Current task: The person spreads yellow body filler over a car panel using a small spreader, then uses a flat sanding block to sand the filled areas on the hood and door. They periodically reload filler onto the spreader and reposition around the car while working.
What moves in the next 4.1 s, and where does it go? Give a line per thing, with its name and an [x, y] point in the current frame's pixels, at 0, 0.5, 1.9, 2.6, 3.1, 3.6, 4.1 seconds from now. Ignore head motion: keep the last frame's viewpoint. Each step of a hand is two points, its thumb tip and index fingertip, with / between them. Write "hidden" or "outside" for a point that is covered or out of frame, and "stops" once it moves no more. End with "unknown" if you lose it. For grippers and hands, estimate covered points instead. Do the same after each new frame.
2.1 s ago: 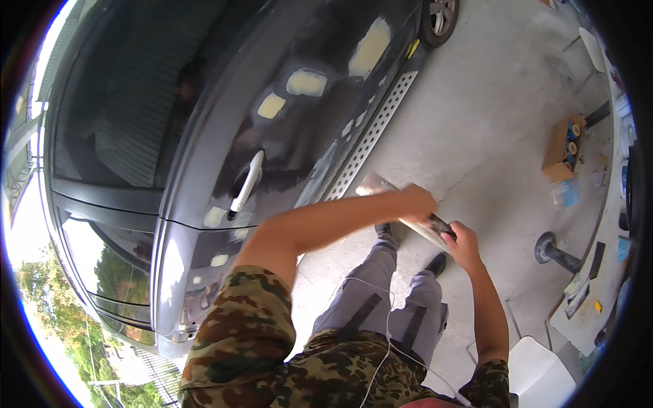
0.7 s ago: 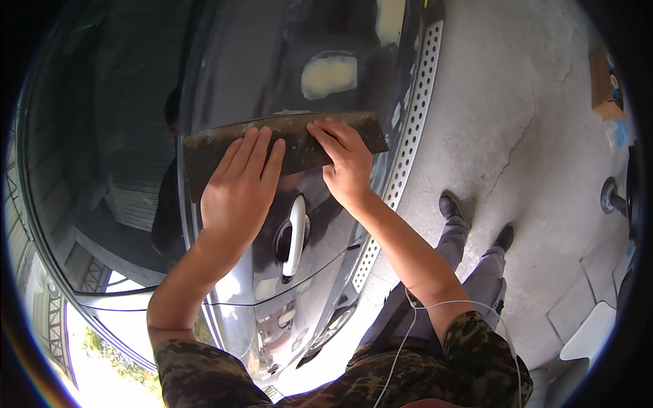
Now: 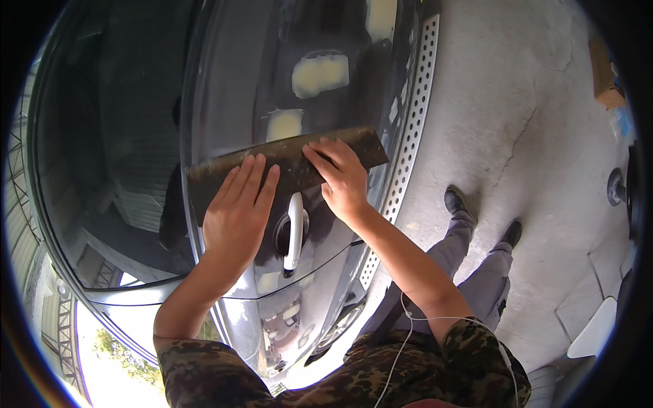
long flat metal filler blade: [288, 166] [279, 145] [283, 153] [336, 204] [590, 130] hidden hidden
left hand: [258, 195]/[273, 167] [250, 173]/[269, 145] [255, 184]/[270, 158] [310, 220]/[320, 192] [514, 177]/[506, 138] [609, 243]/[607, 201] [616, 247]/[617, 217]
right hand: [327, 175]/[308, 147] [323, 159]/[302, 129] [321, 170]/[301, 141] [365, 201]/[344, 187] unknown

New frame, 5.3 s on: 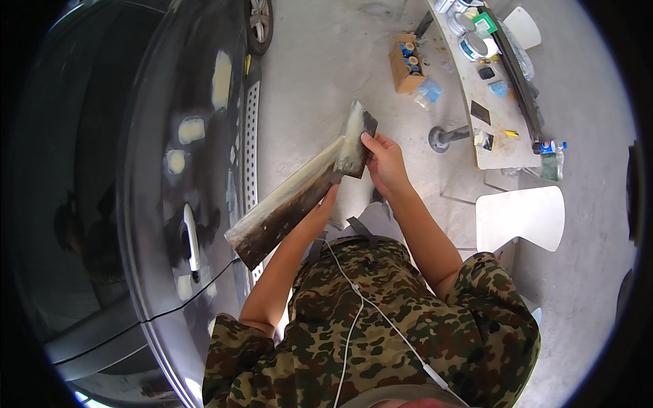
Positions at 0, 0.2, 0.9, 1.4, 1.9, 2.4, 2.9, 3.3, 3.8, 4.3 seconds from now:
long flat metal filler blade: [290, 202] [278, 214] [280, 193] [266, 186] stops
small spreader with dark grip: [355, 140] [325, 155] [346, 185] [392, 208] [367, 191] [471, 179] [493, 208] [489, 196] [399, 186] [286, 358]
small metal plate with yellow filler: [483, 140] [483, 140] [483, 140] [483, 140] [483, 140] [483, 140] [483, 134] [462, 115] [397, 301] [292, 402]
left hand: [334, 189]/[332, 176] [320, 197]/[313, 182] [295, 199]/[291, 195] [276, 192]/[271, 189] [296, 214]/[296, 220] [416, 147]/[404, 146] [456, 146]/[443, 146] [411, 129]/[409, 126] [352, 255]/[346, 245] [304, 333]/[300, 324]
right hand: [367, 135]/[358, 133] [337, 149]/[328, 147] [358, 190]/[355, 184] [397, 205]/[397, 203] [375, 195]/[374, 194] [463, 190]/[459, 184] [486, 220]/[483, 216] [484, 205]/[480, 202] [401, 174]/[390, 170] [302, 324]/[296, 321]

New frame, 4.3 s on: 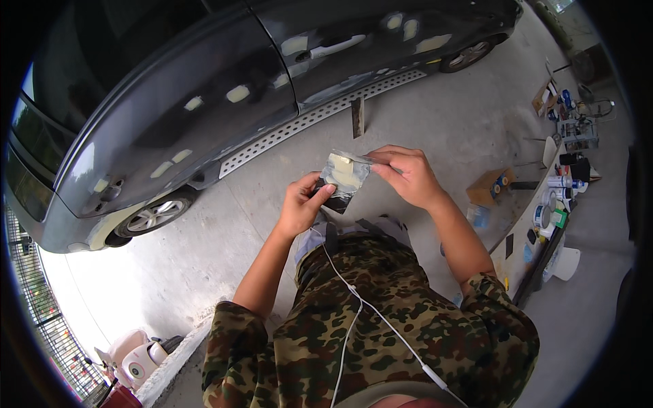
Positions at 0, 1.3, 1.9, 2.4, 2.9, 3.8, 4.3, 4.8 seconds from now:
small spreader with dark grip: [357, 159] [355, 184] [237, 221] [247, 167] [289, 142] [287, 87] [291, 82] [290, 92]
small metal plate with yellow filler: [341, 182] [293, 244] [164, 266] [179, 177] [235, 150] hidden hidden [257, 184]
left hand: [334, 187]/[336, 179] [275, 235]/[284, 225] [210, 241]/[210, 221] [225, 185]/[224, 166] [239, 165]/[241, 164] [243, 202]/[243, 198] [244, 201]/[242, 198] [242, 203]/[239, 201]
right hand: [379, 168]/[375, 162] [351, 176]/[350, 178] [239, 219]/[237, 209] [250, 166]/[247, 157] [291, 141]/[294, 132] [272, 98]/[279, 85] [285, 95]/[291, 85] [281, 103]/[287, 92]

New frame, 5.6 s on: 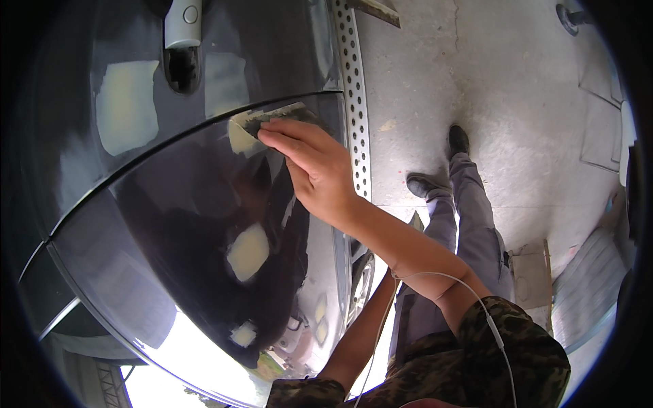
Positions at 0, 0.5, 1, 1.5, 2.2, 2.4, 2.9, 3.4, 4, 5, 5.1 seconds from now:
small spreader with dark grip: [273, 121] [271, 120] [288, 147] [289, 139] [276, 140] [284, 123] [281, 158] [274, 128] [473, 150] [614, 168] hidden
small metal plate with yellow filler: [415, 223] [414, 225] [415, 231] [413, 232] [414, 230] [414, 232] [411, 235] [410, 232] [392, 194] [485, 101] [511, 72]
left hand: [417, 236]/[412, 242] [414, 237]/[410, 247] [417, 239]/[413, 249] [416, 237]/[413, 238] [416, 238]/[412, 238] [417, 242]/[413, 239] [414, 239]/[410, 239] [412, 239]/[411, 241] [382, 216]/[385, 207] [574, 173]/[563, 138] [598, 88]/[584, 74]
right hand: [289, 151]/[266, 135] [289, 144]/[266, 128] [288, 172]/[269, 159] [282, 168]/[264, 154] [273, 168]/[251, 156] [285, 159]/[265, 144] [281, 188]/[259, 179] [277, 163]/[255, 143] [483, 156]/[472, 131] [621, 158]/[612, 141] unknown

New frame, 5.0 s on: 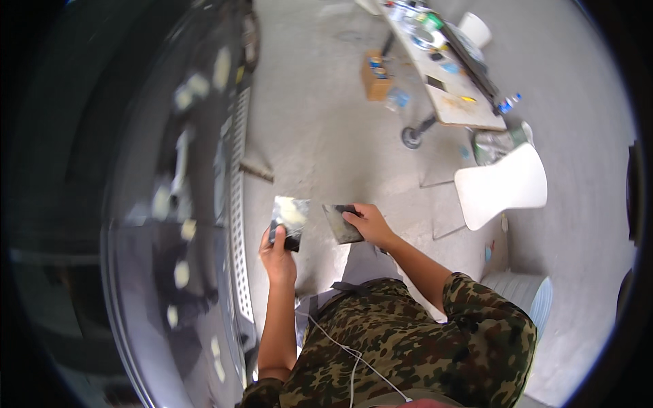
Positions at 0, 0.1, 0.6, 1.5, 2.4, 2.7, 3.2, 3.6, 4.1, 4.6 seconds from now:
long flat metal filler blade: [257, 171] [257, 171] [257, 171] [257, 171] [257, 171] [273, 173] [295, 215] [327, 273] [240, 269] [182, 244]
small spreader with dark grip: [344, 222] [367, 195] [422, 157] [450, 126] hidden hidden hidden hidden hidden hidden
small metal plate with yellow filler: [289, 222] [307, 205] [365, 162] [434, 128] hidden hidden hidden hidden hidden hidden
left hand: [281, 228]/[283, 221] [312, 197]/[308, 195] [386, 145]/[381, 142] [360, 182]/[352, 183] [257, 190]/[250, 196] [279, 180]/[276, 191] [372, 189]/[373, 185] [348, 265]/[346, 266] [240, 278]/[237, 267] [185, 251]/[189, 235]
right hand: [345, 215]/[340, 212] [373, 186]/[367, 184] [426, 147]/[419, 147] [450, 117]/[450, 116] [428, 319]/[428, 325] [415, 306]/[416, 308] [375, 189]/[367, 177] [364, 262]/[365, 257] [264, 272]/[254, 262] [206, 249]/[196, 233]

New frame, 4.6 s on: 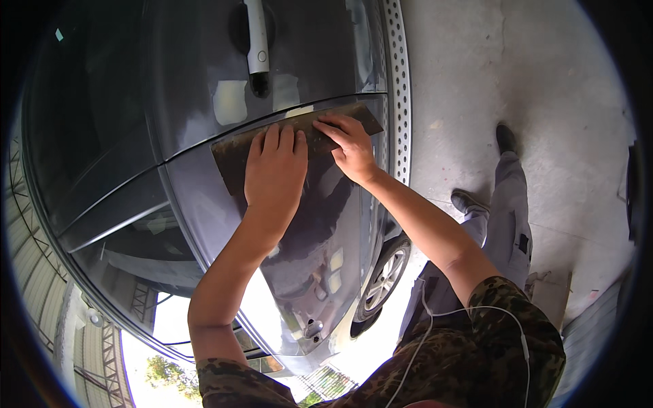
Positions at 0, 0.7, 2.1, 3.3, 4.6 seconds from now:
long flat metal filler blade: [296, 140] [296, 137] [300, 137] [305, 148] [308, 145]

